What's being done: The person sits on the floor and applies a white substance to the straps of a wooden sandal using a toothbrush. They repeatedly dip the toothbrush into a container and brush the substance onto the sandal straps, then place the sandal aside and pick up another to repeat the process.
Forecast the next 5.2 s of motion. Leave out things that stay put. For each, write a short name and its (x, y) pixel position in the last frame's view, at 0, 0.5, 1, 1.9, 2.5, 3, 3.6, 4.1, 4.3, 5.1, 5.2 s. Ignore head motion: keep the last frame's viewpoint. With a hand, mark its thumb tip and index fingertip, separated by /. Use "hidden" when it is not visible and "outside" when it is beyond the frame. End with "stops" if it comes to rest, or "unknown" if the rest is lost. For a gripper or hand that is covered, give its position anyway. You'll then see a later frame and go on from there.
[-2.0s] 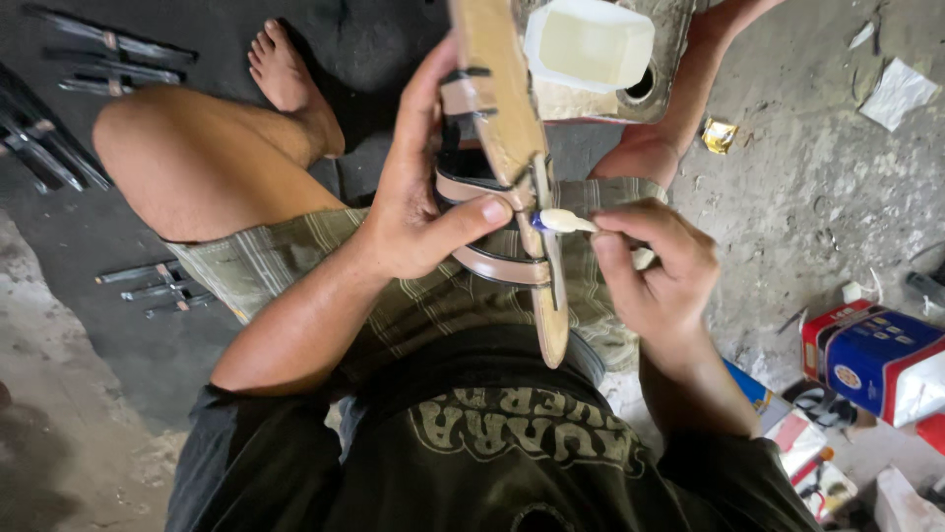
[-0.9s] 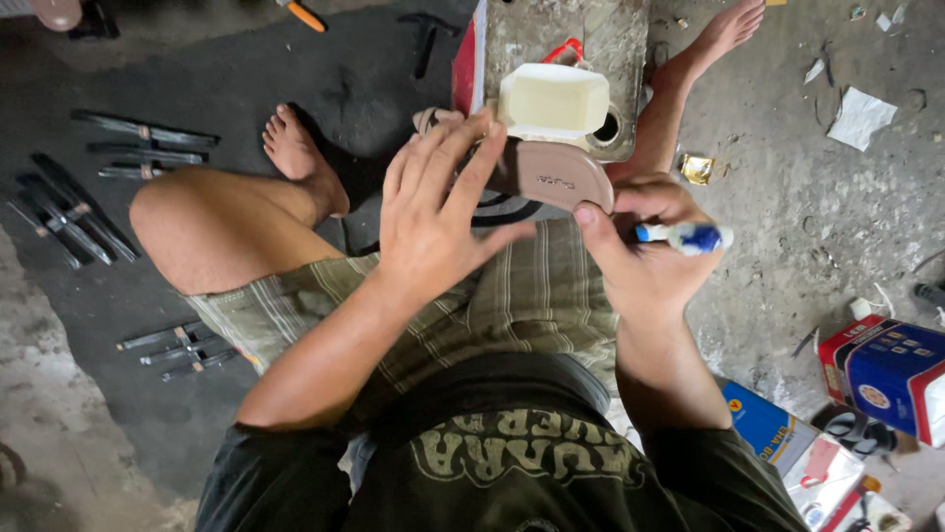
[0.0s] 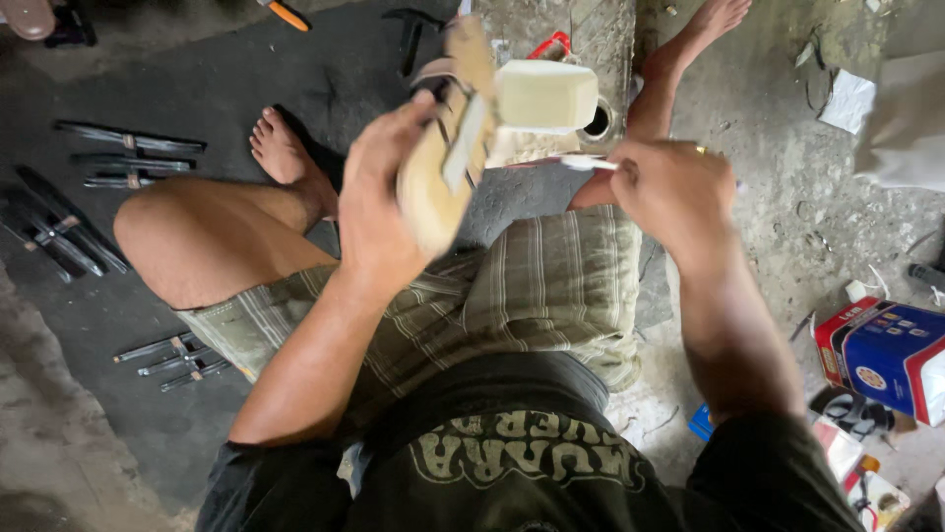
white and blue toothbrush: (628, 164) (543, 227) (539, 249) (561, 177) (565, 191) (561, 213) (565, 215) (554, 261) (563, 278) (558, 292) (559, 284)
tan sandal with brown straps: (450, 136) (485, 142) (467, 134) (512, 206) (498, 229) (487, 235) (488, 239) (476, 222) (472, 216) (478, 219) (480, 220)
left hand: (462, 182)/(429, 130) (479, 212)/(452, 220) (474, 200)/(468, 182) (505, 255)/(505, 174) (499, 259)/(493, 154) (488, 233)/(477, 133) (487, 222)/(480, 134) (473, 202)/(455, 119) (470, 198)/(450, 123) (469, 191)/(467, 124) (468, 191)/(467, 125)
right hand: (620, 168)/(612, 157) (549, 238)/(547, 221) (539, 257)/(542, 241) (566, 188)/(571, 166) (568, 197)/(571, 181) (558, 213)/(560, 202) (562, 220)/(565, 209) (550, 266)/(554, 255) (557, 274)/(559, 265) (554, 290)/(559, 278) (555, 286)/(558, 274)

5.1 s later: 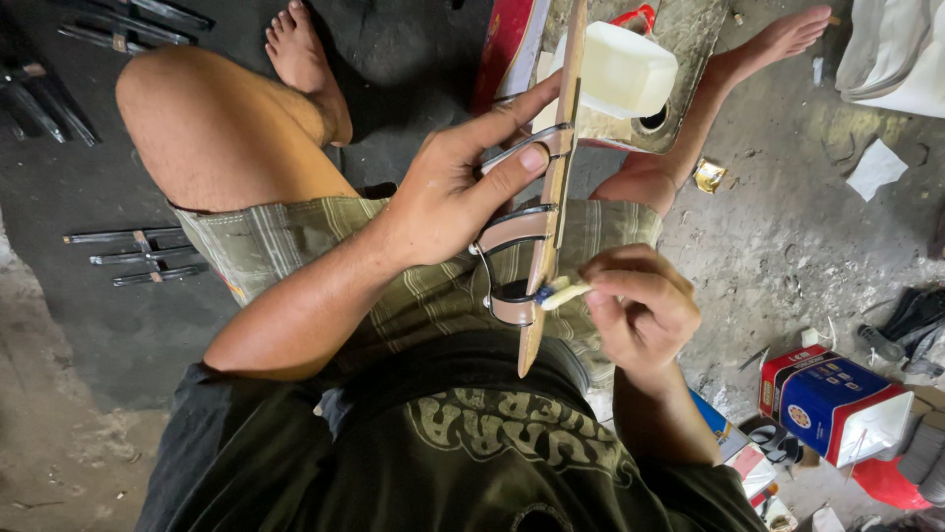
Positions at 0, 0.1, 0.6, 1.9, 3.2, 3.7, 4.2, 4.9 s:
white and blue toothbrush: (594, 287) (597, 279) (598, 246) (883, 132) outside outside outside (689, 45)
tan sandal with brown straps: (546, 192) (547, 193) (544, 197) (723, 149) hidden outside stops
left hand: (540, 157)/(554, 81) (539, 157)/(552, 83) (524, 155)/(539, 90) (584, 234)/(623, 116) unknown
right hand: (589, 284)/(599, 273) (591, 279)/(600, 269) (600, 238)/(599, 232) (788, 122)/(830, 75) outside outside (675, 21)/(697, 11) (599, 79)/(635, 84)

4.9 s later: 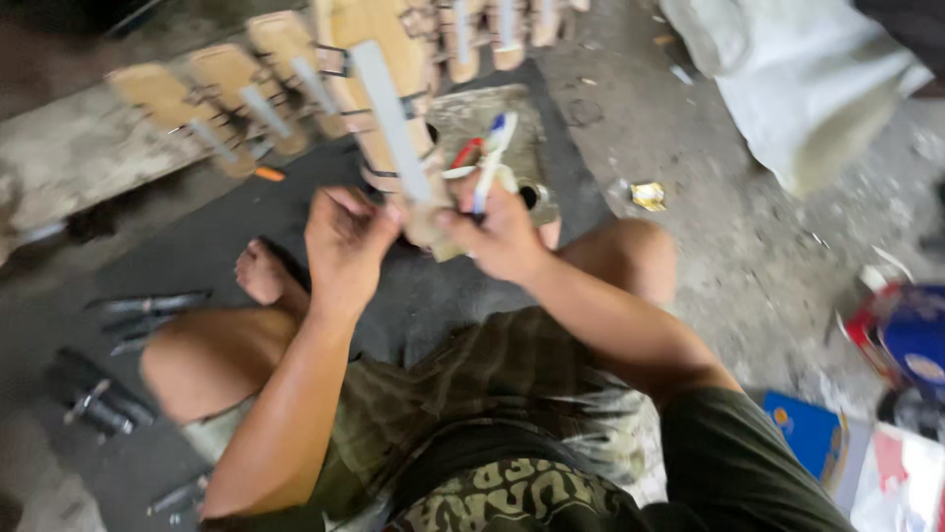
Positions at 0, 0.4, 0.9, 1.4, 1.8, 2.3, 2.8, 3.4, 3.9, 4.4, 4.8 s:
white and blue toothbrush: (489, 167) (479, 203) (498, 196) (531, 226) (476, 247) (473, 236) (473, 245) (481, 251) (480, 254) (484, 248) (489, 244)
tan sandal with brown straps: (387, 118) (360, 205) (320, 212) (349, 212) (395, 208) (384, 203) (387, 206) (407, 231) (414, 244) (426, 259) (439, 282)
left hand: (388, 202)/(361, 204) (274, 215)/(308, 142) (370, 259)/(250, 195) (402, 258)/(292, 193) (437, 275)/(407, 254) (434, 268)/(410, 256) (425, 275)/(417, 268) (448, 282)/(395, 236) (451, 299)/(378, 213) (449, 305)/(386, 200) (444, 311)/(404, 203)
right hand: (444, 217)/(467, 209) (470, 258)/(480, 235) (498, 200)/(489, 191) (527, 230)/(520, 220) (486, 260)/(477, 237) (479, 245)/(471, 226) (479, 249)/(472, 231) (481, 253)/(477, 241) (481, 255)/(474, 245) (487, 252)/(481, 240) (491, 249)/(483, 238)

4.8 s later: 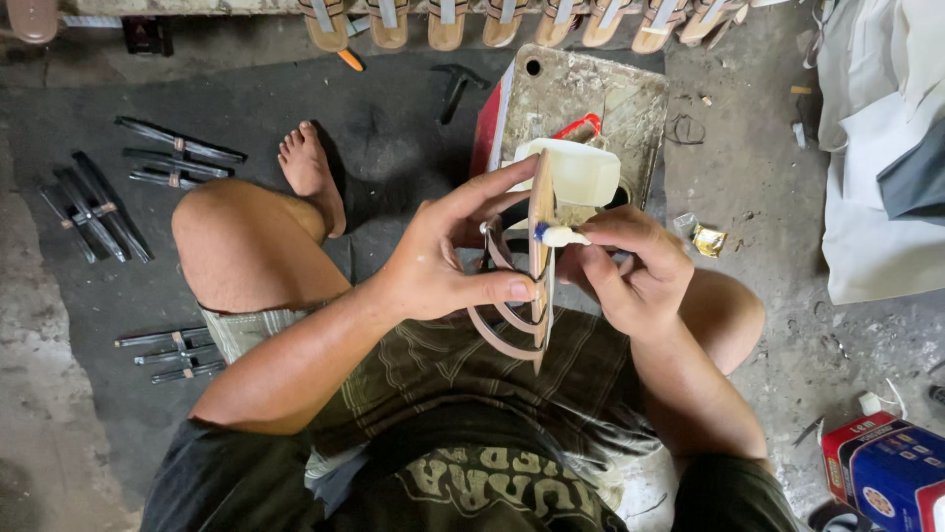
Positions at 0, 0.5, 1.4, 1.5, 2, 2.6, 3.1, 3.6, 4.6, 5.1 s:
white and blue toothbrush: (591, 241) (589, 253) (606, 178) (597, 186) (600, 230) (578, 248) (587, 237) (578, 248) (573, 258) (585, 229)
tan sandal with brown straps: (534, 263) (531, 275) (465, 233) (472, 240) (493, 248) (520, 262) (520, 268) (518, 266) (513, 250) (522, 280)
left hand: (528, 295)/(532, 161) (515, 266)/(528, 162) (414, 136)/(498, 163) (425, 140)/(502, 165) (462, 191)/(474, 130) (509, 216)/(508, 140) (511, 228)/(516, 151) (499, 216)/(501, 146) (487, 195)/(488, 130) (492, 220)/(509, 157)
right hand: (590, 246)/(589, 232) (586, 252)/(590, 241) (604, 187)/(602, 177) (593, 190)/(591, 178) (600, 234)/(602, 222) (579, 244)/(582, 236) (588, 236)/(592, 228) (576, 249)/(579, 240) (572, 260)/(577, 247) (582, 236)/(589, 227)

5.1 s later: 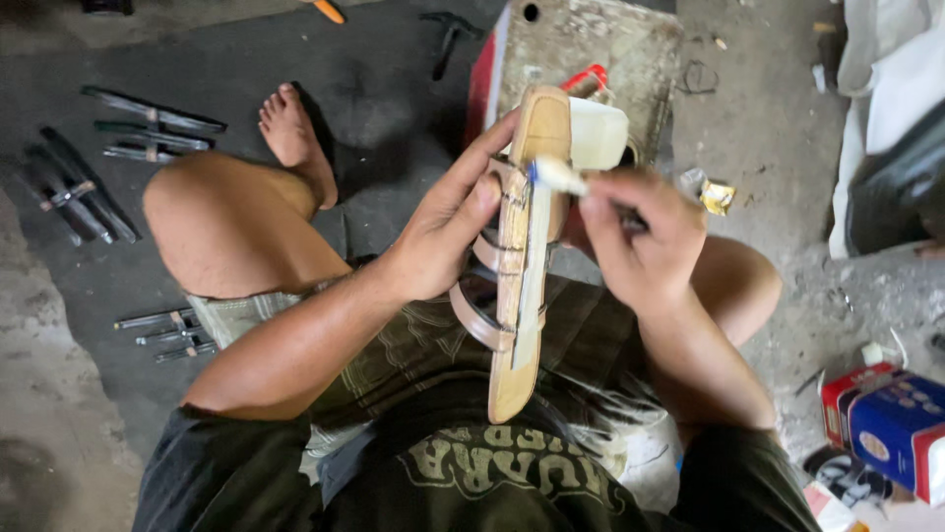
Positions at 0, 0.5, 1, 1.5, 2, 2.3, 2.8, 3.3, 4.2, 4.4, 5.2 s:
white and blue toothbrush: (591, 192) (624, 134) (643, 185) (617, 221) (596, 233) (585, 251) (581, 278) (593, 273) (627, 331) (648, 309) (615, 140)
tan sandal with brown straps: (524, 251) (486, 164) (482, 153) (530, 186) (522, 211) (514, 202) (502, 176) (507, 177) (492, 139) (532, 120) (482, 126)
left hand: (489, 187)/(506, 114) (405, 114)/(462, 85) (397, 115)/(431, 58) (482, 194)/(472, 71) (472, 222)/(485, 97) (468, 209)/(471, 85) (445, 176)/(434, 57) (451, 177)/(438, 68) (419, 127)/(410, 44) (424, 93)/(445, 49) (483, 173)/(450, 83)
right hand: (587, 200)/(595, 190) (627, 138)/(624, 133) (624, 180)/(626, 174) (615, 227)/(617, 216) (590, 236)/(596, 225) (582, 247)/(588, 234) (578, 272)/(589, 258) (593, 263)/(604, 252) (567, 306)/(602, 273) (600, 240)/(636, 235) (598, 128)/(594, 122)

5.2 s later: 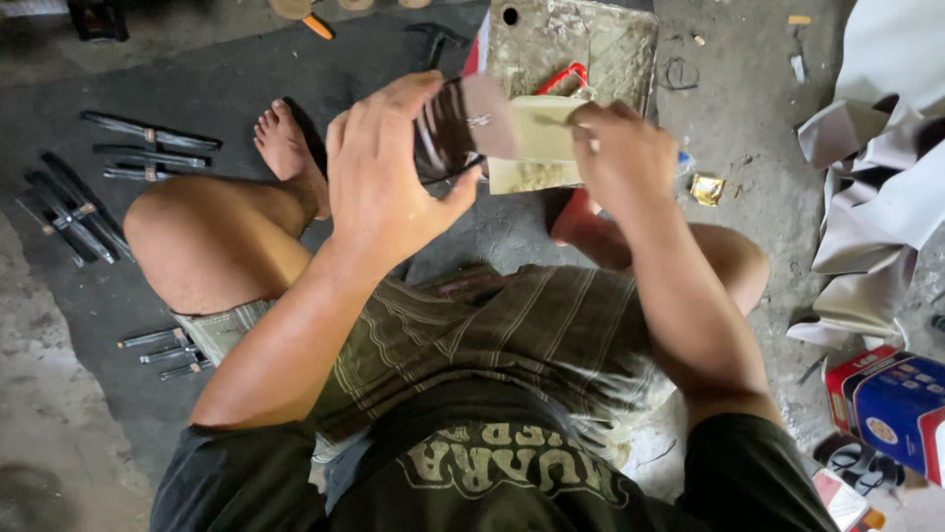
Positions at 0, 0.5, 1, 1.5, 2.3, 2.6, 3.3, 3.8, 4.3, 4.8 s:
white and blue toothbrush: (598, 136) (629, 183) (579, 197) (567, 227) (598, 203) (613, 181) (593, 195) (588, 207) (588, 183) (571, 196)
tan sandal with brown straps: (465, 126) (483, 134) (522, 148) (512, 145) (534, 222) (533, 242) (512, 250) (506, 234) (510, 233) (489, 189)
left hand: (469, 172)/(431, 86) (478, 171)/(451, 143) (505, 208)/(514, 206) (508, 186)/(502, 146) (523, 255)/(538, 162) (521, 267)/(546, 173) (514, 229)/(522, 125) (502, 197)/(497, 99) (504, 193)/(501, 100) (479, 178)/(456, 77)
right hand: (580, 125)/(576, 120) (606, 180)/(603, 174) (582, 198)/(577, 188) (569, 227)/(568, 217) (602, 205)/(598, 195) (612, 191)/(612, 177) (589, 193)/(596, 183) (585, 195)/(590, 189) (589, 184)/(595, 171) (569, 194)/(575, 185)

